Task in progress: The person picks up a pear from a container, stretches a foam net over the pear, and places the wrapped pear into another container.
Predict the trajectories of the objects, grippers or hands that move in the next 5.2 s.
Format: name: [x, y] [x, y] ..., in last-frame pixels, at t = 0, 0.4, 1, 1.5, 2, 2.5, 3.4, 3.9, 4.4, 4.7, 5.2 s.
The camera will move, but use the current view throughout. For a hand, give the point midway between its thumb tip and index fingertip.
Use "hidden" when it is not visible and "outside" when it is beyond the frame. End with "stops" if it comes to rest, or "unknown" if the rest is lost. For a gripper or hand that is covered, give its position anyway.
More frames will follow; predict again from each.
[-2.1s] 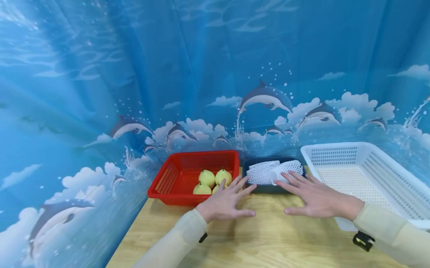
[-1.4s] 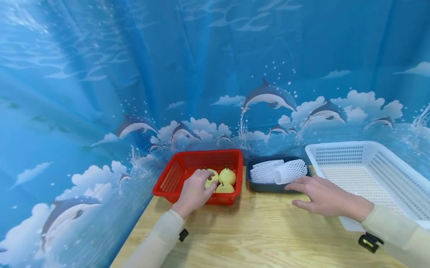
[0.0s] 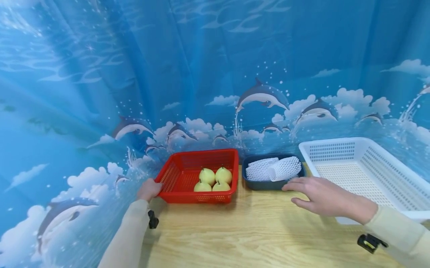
yellow pear: [221, 188] [221, 188] [221, 188] [221, 188] [221, 188] [219, 187] [218, 187] [218, 180] [229, 177] [244, 185] [261, 200]
right hand: [287, 196] [277, 191] [238, 181] [215, 181] [214, 184] [217, 189] [217, 190] [217, 182] [228, 179] [243, 188] [262, 204]

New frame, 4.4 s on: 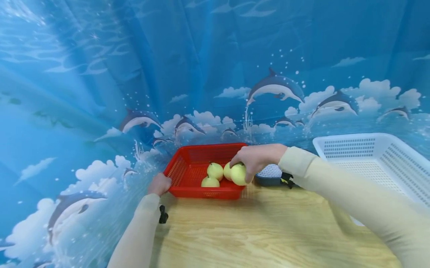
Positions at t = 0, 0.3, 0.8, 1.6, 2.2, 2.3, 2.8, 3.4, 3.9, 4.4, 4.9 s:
yellow pear: [239, 174] [255, 183] [273, 199] [283, 211] [284, 212] stops
white foam net sleeve: [301, 165] [301, 165] [301, 165] [301, 165] [301, 165] [301, 165] [301, 165] [301, 165] [301, 165] [295, 168] [293, 168]
left hand: [167, 184] [167, 184] [167, 184] [167, 184] [167, 183] [167, 182] [173, 169] [206, 169] [226, 176] [234, 181] [240, 184]
right hand: [238, 176] [253, 186] [273, 203] [286, 214] [285, 212] [286, 210] [291, 203] [290, 189] [294, 171] [296, 162] [296, 161]

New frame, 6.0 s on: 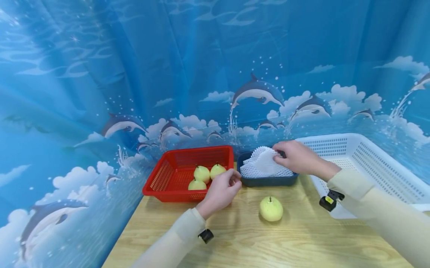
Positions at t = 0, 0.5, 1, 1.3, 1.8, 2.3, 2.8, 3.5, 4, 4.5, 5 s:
white foam net sleeve: [266, 160] [261, 172] [267, 185] [270, 186] [268, 191] [271, 192] [271, 201] [272, 209] stops
left hand: [240, 181] [255, 176] [264, 185] [264, 187] [264, 191] [260, 192] [260, 200] [258, 206] [255, 208] [259, 197] [265, 200]
right hand: [276, 159] [268, 172] [265, 170] [266, 173] [266, 175] [274, 180] [275, 191] [280, 200] [282, 203] [277, 195] [273, 195]

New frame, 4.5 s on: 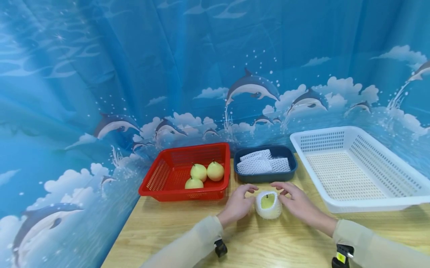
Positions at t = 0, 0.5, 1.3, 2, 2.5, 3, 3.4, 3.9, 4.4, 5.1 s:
white foam net sleeve: [269, 208] [270, 205] [271, 204] [273, 208] [275, 210] [274, 210] [274, 209] [274, 202] [272, 197] [268, 194]
left hand: [256, 194] [262, 196] [263, 198] [269, 208] [269, 211] [267, 214] [267, 213] [270, 205] [275, 202] [270, 201]
right hand: [274, 191] [269, 191] [275, 188] [277, 192] [280, 198] [278, 208] [275, 208] [275, 200] [275, 201] [276, 194]

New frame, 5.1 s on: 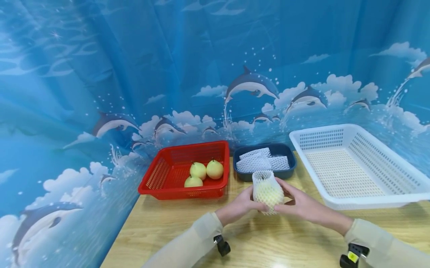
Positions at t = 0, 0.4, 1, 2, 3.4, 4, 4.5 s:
white foam net sleeve: [267, 192] [270, 193] [275, 188] [273, 189] [269, 189] stops
left hand: [269, 199] [268, 197] [270, 191] [270, 190] [271, 192] [267, 189] [272, 189]
right hand: [275, 192] [275, 193] [276, 189] [278, 186] stops

